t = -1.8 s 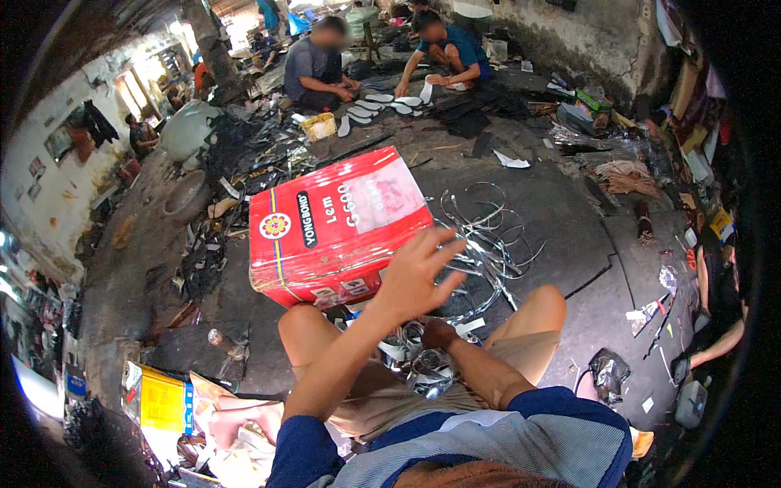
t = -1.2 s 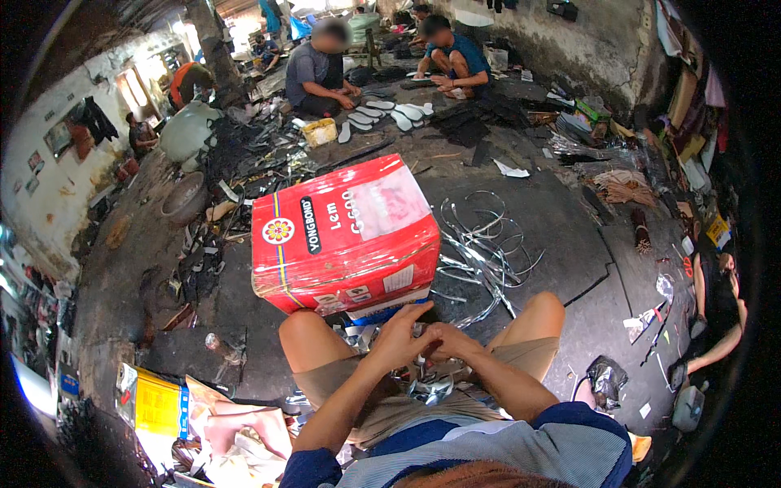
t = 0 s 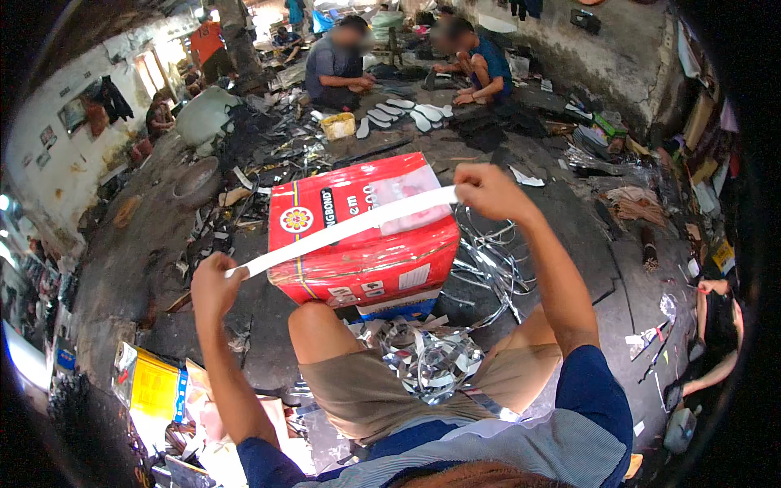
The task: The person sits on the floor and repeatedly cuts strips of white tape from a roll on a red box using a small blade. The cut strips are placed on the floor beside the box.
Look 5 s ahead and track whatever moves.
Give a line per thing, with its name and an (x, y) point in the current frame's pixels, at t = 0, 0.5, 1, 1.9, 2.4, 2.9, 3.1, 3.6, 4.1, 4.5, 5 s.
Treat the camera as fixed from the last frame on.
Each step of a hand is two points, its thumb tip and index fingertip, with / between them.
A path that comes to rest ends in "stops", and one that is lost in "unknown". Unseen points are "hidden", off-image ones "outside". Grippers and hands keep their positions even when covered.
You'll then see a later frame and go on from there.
white and silver strip: (342, 231) (331, 237) (329, 234) (331, 231) (329, 232) (344, 229) (343, 227) (353, 233) (431, 212) (427, 238) (443, 252)
left hand: (249, 267)/(239, 263) (425, 220)/(421, 207) (423, 216)/(421, 208) (423, 216)/(419, 212) (421, 209)/(420, 207) (439, 203)/(437, 201) (439, 201)/(438, 199) (435, 204)/(434, 201) (431, 202)/(434, 199) (430, 204)/(433, 200) (422, 215)/(433, 203)
right hand: (463, 193)/(465, 194) (435, 207)/(435, 203) (436, 212)/(436, 206) (437, 208)/(438, 203) (435, 194)/(445, 199) (450, 191)/(454, 208) (455, 180)/(454, 206) (435, 199)/(436, 207) (437, 272)/(439, 279) (446, 301)/(448, 303) (469, 297)/(472, 299)

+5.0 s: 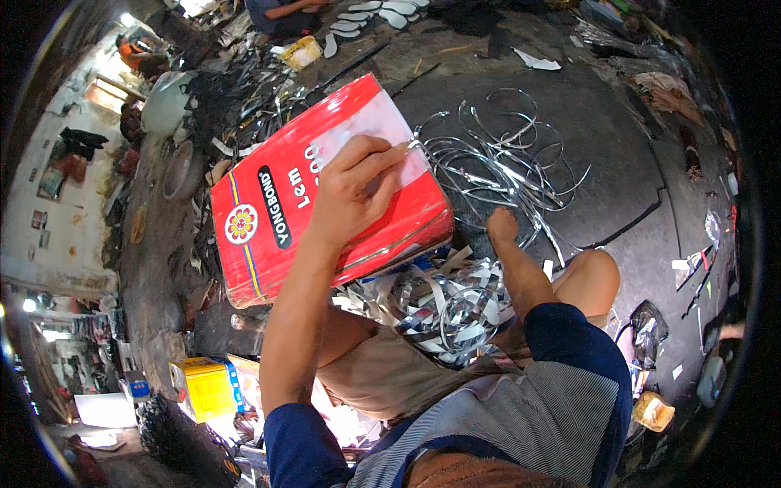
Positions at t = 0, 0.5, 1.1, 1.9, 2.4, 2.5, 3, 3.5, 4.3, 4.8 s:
white and silver strip: (449, 181) (464, 175) (494, 254) (443, 231) (544, 67) (582, 71) hidden hidden hidden hidden
white and silver strip: hidden hidden hidden hidden hidden hidden hidden (433, 334) (459, 234) (401, 330)
left hand: (393, 169)/(404, 149) (405, 176)/(402, 149) (422, 306)/(422, 321) (293, 322)/(298, 334) (304, 179)/(299, 158) (399, 234)/(385, 196) (448, 319)/(449, 302) (431, 311)/(441, 294) (378, 347)/(377, 337) (390, 335)/(398, 324)
right hand: (495, 215)/(499, 215) (504, 210)/(505, 209) (613, 80)/(617, 77) (603, 86)/(610, 89) (637, 126)/(635, 139) (632, 150)/(630, 173) (437, 301)/(437, 287) (439, 331)/(431, 320) (614, 147)/(614, 169) (419, 330)/(446, 303)

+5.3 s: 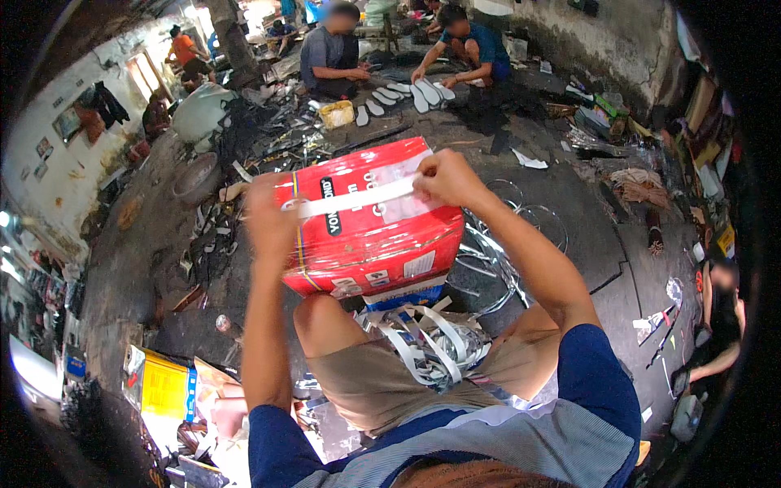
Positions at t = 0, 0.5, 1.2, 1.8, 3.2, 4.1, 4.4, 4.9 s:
white and silver strip: (348, 201) (333, 212) (329, 211) (330, 212) (339, 217) (446, 207) (446, 225) (459, 247)
left hand: (300, 201)/(288, 180) (421, 190)/(416, 183) (423, 195)/(418, 187) (421, 192)/(416, 188) (441, 180)/(438, 179) (439, 182)/(440, 181) (438, 184)/(442, 181) (442, 206)/(449, 178)
right hand: (422, 181)/(422, 178) (433, 186)/(434, 180) (438, 191)/(436, 184) (433, 187)/(435, 179) (437, 151)/(445, 160) (456, 264)/(458, 266) (458, 277)/(464, 276) (476, 278)/(484, 279)

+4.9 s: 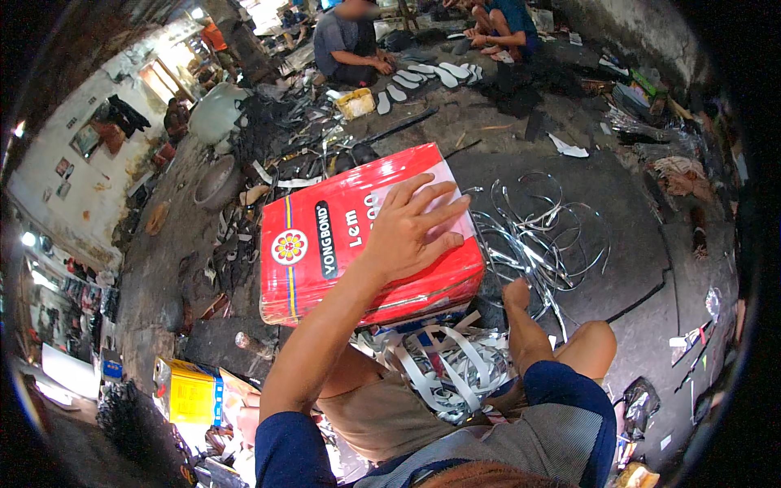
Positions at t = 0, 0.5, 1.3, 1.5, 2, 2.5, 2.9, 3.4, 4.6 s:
white and silver strip: hidden hidden (457, 367) (449, 364) (452, 378) (341, 270) (319, 252) (332, 252) (330, 251)
left hand: (458, 236)/(466, 200) (459, 234)/(465, 194) (469, 380)/(463, 326) (472, 379)/(463, 338) (449, 406)/(434, 334) (251, 299)/(258, 313) (361, 218)/(350, 182) (437, 221)/(431, 212) (437, 212)/(434, 206)
right hand: (508, 285)/(516, 285) (463, 315)/(469, 310) (458, 372)/(464, 356) (462, 378)/(471, 353) (481, 363)/(492, 344) (449, 238)/(464, 242) (432, 217)/(432, 204) (452, 219)/(453, 205) (453, 196)/(467, 194)

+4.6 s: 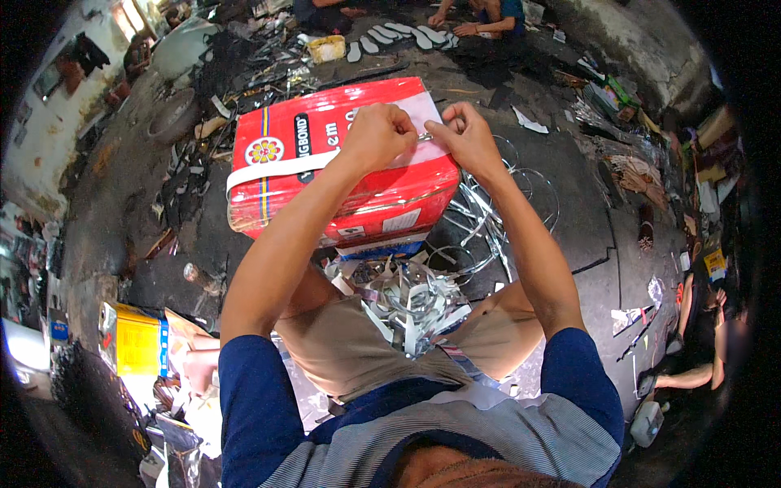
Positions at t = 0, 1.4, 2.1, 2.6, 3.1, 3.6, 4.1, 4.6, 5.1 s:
white and silver strip: (300, 165) (335, 169) (423, 171) (434, 182) (495, 176) hidden hidden hidden hidden
left hand: (412, 137)/(408, 132) (427, 134)/(427, 132) (426, 133)/(426, 132) (420, 145)/(435, 133) (471, 160)/(489, 122) (437, 155)/(446, 113) (437, 259)/(447, 237) (433, 299)/(436, 284) (438, 281)/(426, 235)
right hand: (428, 125)/(440, 127) (430, 158)/(430, 164) (434, 232)/(439, 232) (452, 231)/(457, 231) (500, 252)/(498, 257) (433, 261)/(435, 252) (456, 240)/(462, 237) (427, 285)/(431, 279) (416, 304)/(413, 284)

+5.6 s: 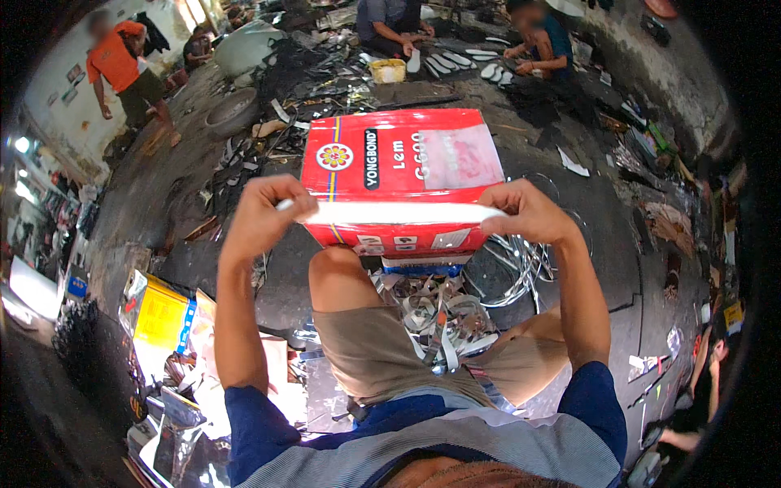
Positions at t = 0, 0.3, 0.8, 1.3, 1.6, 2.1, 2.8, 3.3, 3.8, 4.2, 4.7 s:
white and silver strip: (393, 212) (367, 176) (373, 167) (374, 164) (373, 163) (366, 164) (373, 170) (380, 168) (388, 173) (473, 166) (479, 198)
left hand: (312, 203)/(309, 209) (303, 145)/(297, 127) (478, 163)/(476, 157) (475, 167)/(477, 159) (479, 168)/(475, 161) (478, 163)/(477, 160) (487, 157)/(484, 156) (490, 156)/(487, 156) (487, 160)/(488, 158) stops
right hand: (484, 226)/(476, 223) (470, 170)/(468, 166) (492, 162)/(493, 152) (493, 169)/(492, 162) (492, 167)/(492, 159) (492, 163)/(495, 160) (494, 148)/(496, 165) (514, 133)/(501, 159) (487, 166)/(480, 172) (473, 229)/(472, 234) (478, 262)/(484, 266)

